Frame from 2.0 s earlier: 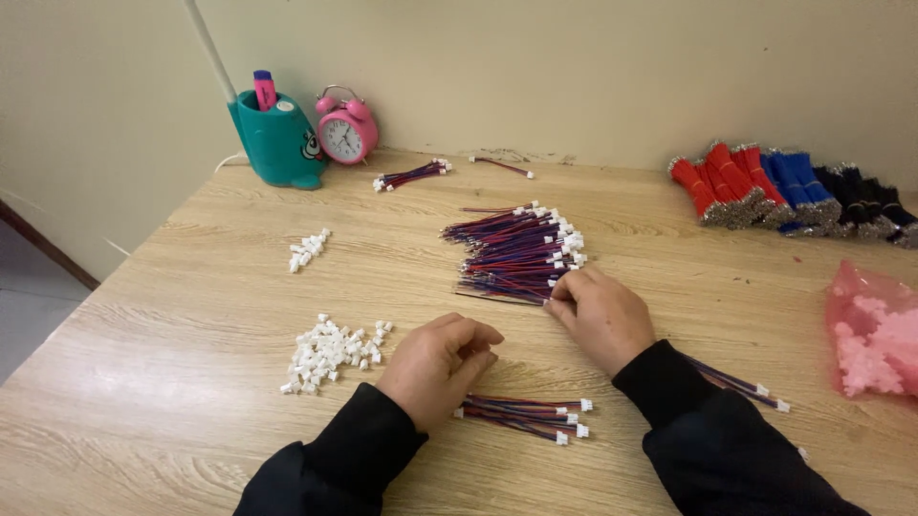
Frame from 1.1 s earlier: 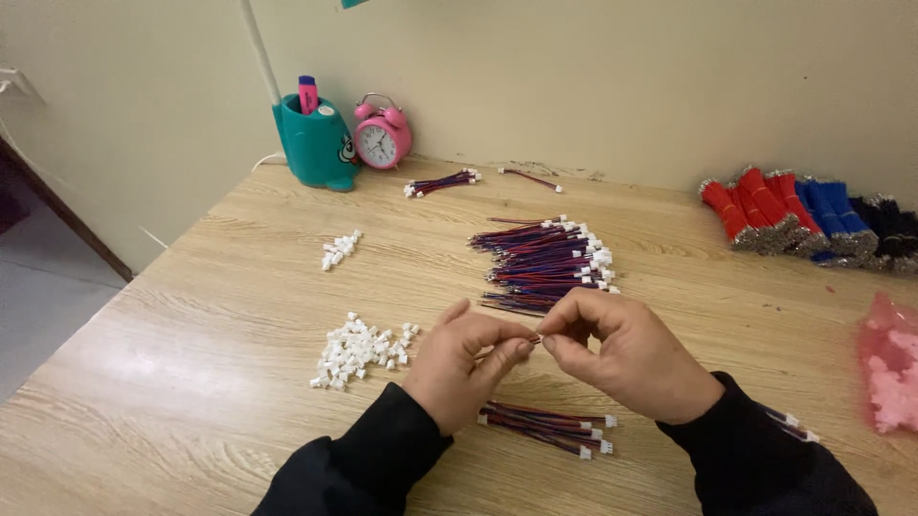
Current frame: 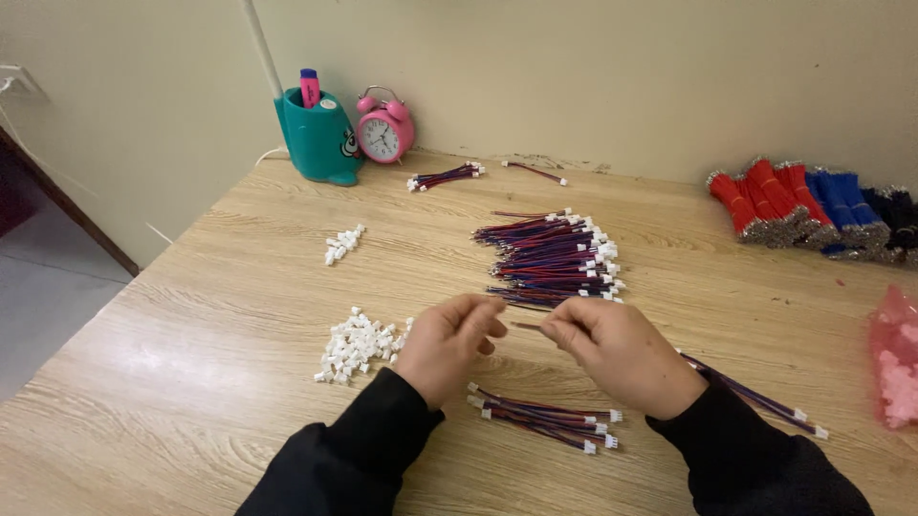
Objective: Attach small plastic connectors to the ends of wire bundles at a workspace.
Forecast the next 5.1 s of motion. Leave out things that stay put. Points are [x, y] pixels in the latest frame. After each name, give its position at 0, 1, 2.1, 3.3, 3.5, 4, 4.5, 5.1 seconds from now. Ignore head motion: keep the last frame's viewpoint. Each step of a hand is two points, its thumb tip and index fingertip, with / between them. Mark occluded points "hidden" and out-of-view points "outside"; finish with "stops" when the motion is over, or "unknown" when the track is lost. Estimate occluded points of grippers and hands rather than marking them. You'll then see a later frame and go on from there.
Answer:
small white plastic connector: hidden hidden hidden [495, 313] [503, 319] [507, 322] [512, 326] [516, 331]
left hand: [494, 307]/[507, 305] [501, 311]/[505, 321] [513, 312]/[511, 320] [490, 309]/[504, 303] [498, 316]/[501, 310] [500, 322]/[504, 315] [502, 325]/[510, 319] [507, 328]/[512, 320]
right hand: [551, 325]/[546, 333] [539, 320]/[554, 345] [534, 328]/[533, 338] [536, 329]/[540, 344] [536, 330]/[539, 348] [536, 333]/[537, 351] [537, 332]/[545, 352] [543, 337]/[545, 350]

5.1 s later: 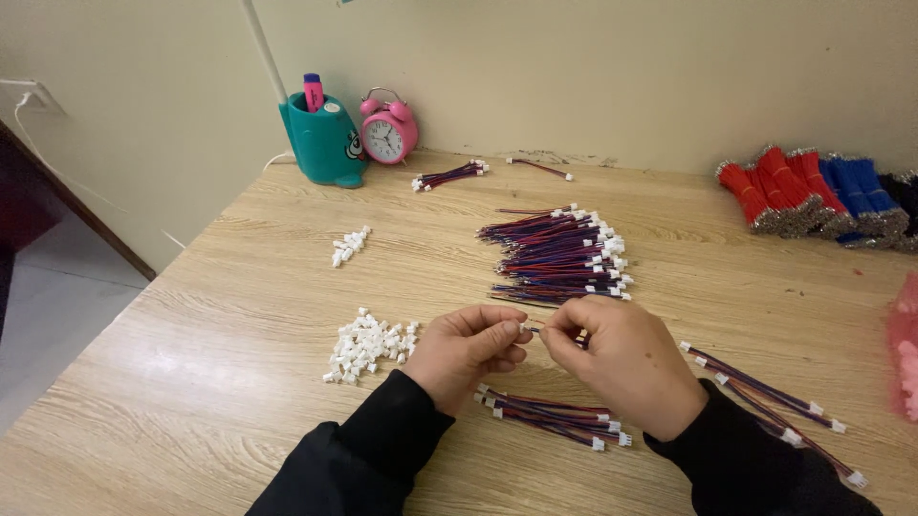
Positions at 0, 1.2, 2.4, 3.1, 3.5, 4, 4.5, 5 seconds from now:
small white plastic connector: [524, 328] [508, 317] [521, 325] [524, 324] [514, 316] [517, 322] [521, 326] [529, 336]
left hand: [514, 325]/[520, 318] [505, 315]/[504, 308] [519, 320]/[519, 331] [523, 323]/[524, 324] [509, 314]/[512, 306] [510, 323]/[519, 310] [513, 325]/[521, 316] [519, 332]/[527, 322]

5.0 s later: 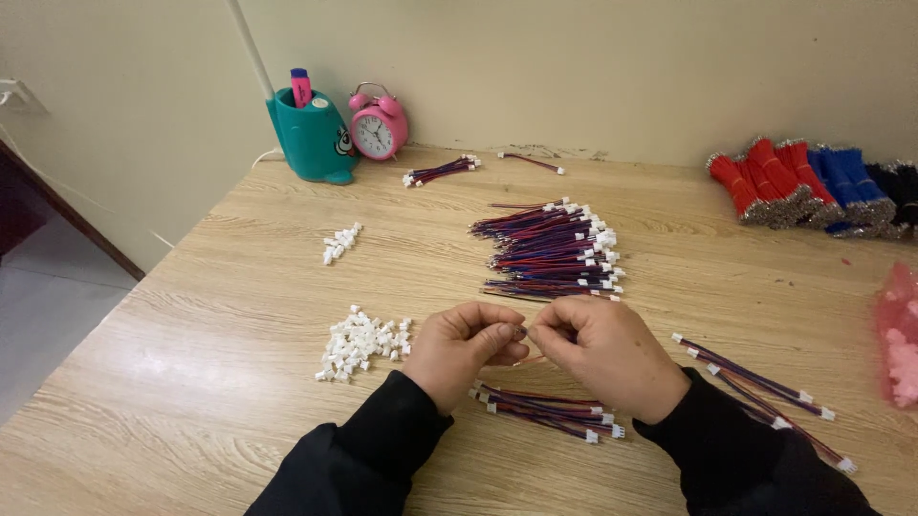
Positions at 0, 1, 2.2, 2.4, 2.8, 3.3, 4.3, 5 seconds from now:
red, blue and black wire bundle: [535, 338] [534, 332] [536, 323] [536, 324] [531, 324] [526, 328] [548, 393] [548, 393]
small white plastic connector: [521, 331] [521, 328] [510, 320] [510, 321] [511, 322] [514, 325] [487, 379] [487, 379]
left hand: [510, 327]/[518, 317] [515, 328]/[521, 318] [503, 318]/[505, 302] [505, 320]/[504, 303] [506, 323]/[506, 303] [508, 322]/[511, 307] [506, 334]/[513, 317] [525, 332]/[529, 317]
right hand: [533, 328]/[534, 341] [537, 327]/[535, 336] [542, 330]/[547, 338] [544, 330]/[548, 335] [536, 330]/[541, 336] [528, 330]/[533, 336] [571, 325]/[580, 318] [540, 322]/[536, 316]

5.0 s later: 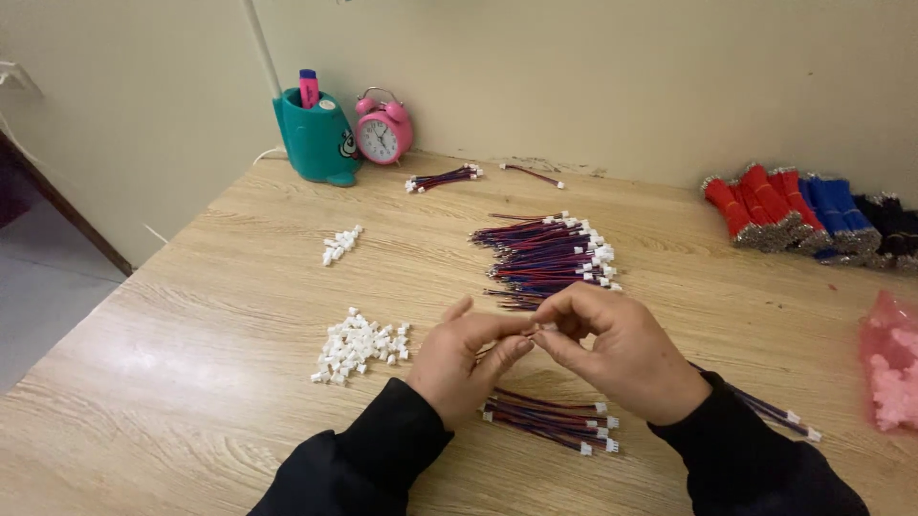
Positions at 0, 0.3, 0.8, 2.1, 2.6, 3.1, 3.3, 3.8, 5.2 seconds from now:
red, blue and black wire bundle: [538, 331] [543, 313] [520, 342] [528, 325] [523, 324] [524, 333] [524, 332] [530, 343] [528, 340]
left hand: [526, 342]/[530, 327] [496, 326]/[503, 334] [513, 346]/[516, 352] [502, 317]/[504, 325] [496, 312]/[501, 320] [506, 329]/[510, 331] [508, 326]/[514, 331] [410, 328]/[401, 322] [498, 334]/[496, 323]
right hand: [541, 333]/[538, 326] [582, 304]/[582, 290] [524, 350]/[518, 337] [536, 324]/[549, 344] [532, 334]/[533, 337] [531, 339]/[528, 342] [535, 333]/[536, 342] [531, 339]/[538, 354] [530, 340]/[538, 356]

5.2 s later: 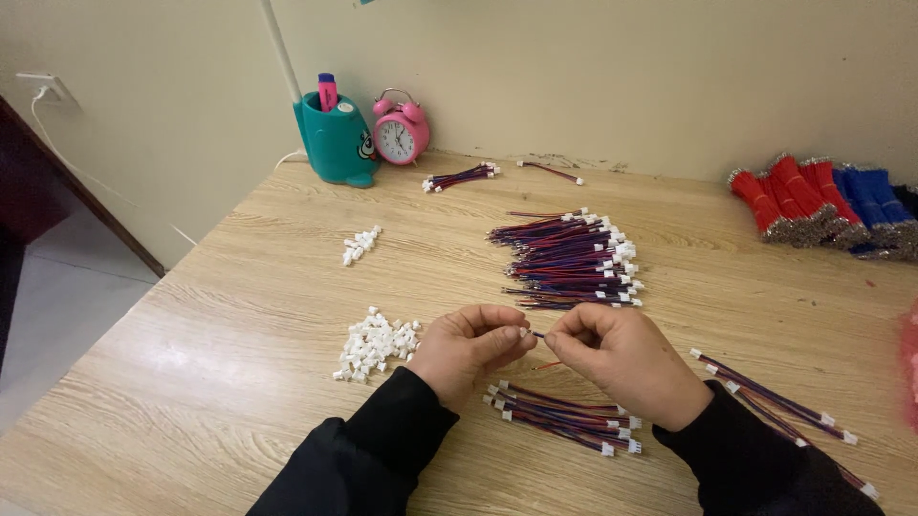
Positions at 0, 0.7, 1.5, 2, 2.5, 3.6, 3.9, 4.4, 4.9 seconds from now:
left hand: [515, 333]/[514, 322] [519, 338]/[513, 317] [525, 332]/[524, 338] [530, 338]/[532, 334] [521, 335]/[524, 323] [528, 341]/[524, 319] [529, 342]/[525, 320] [532, 343]/[528, 320] [533, 348]/[531, 327]

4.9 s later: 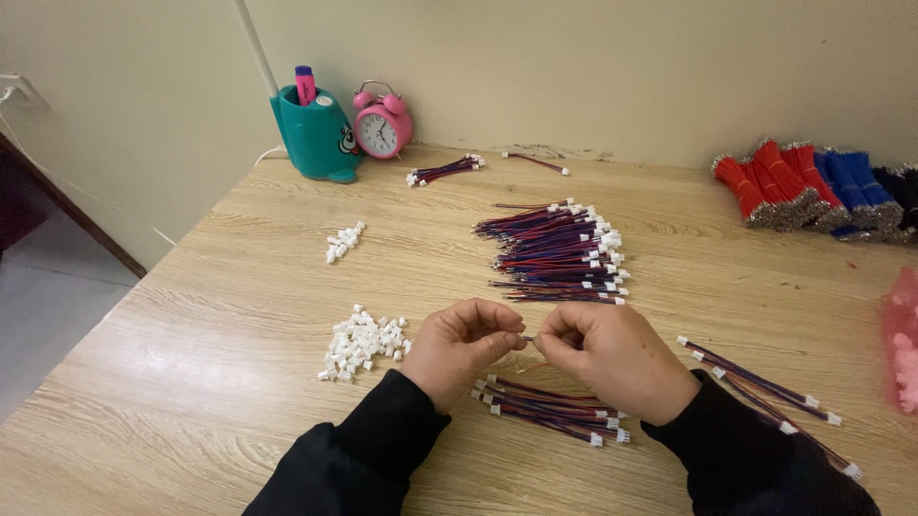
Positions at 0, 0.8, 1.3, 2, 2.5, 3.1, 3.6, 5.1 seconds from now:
left hand: [520, 340]/[517, 319] [516, 329]/[514, 310] [516, 327]/[518, 318] [514, 322]/[520, 315] stops
right hand: [542, 341]/[543, 347] [544, 333]/[540, 335] [538, 331]/[539, 337] [539, 324]/[529, 326] [547, 333]/[546, 337] [546, 332]/[547, 337] [549, 332]/[550, 337] [537, 330]/[533, 331]

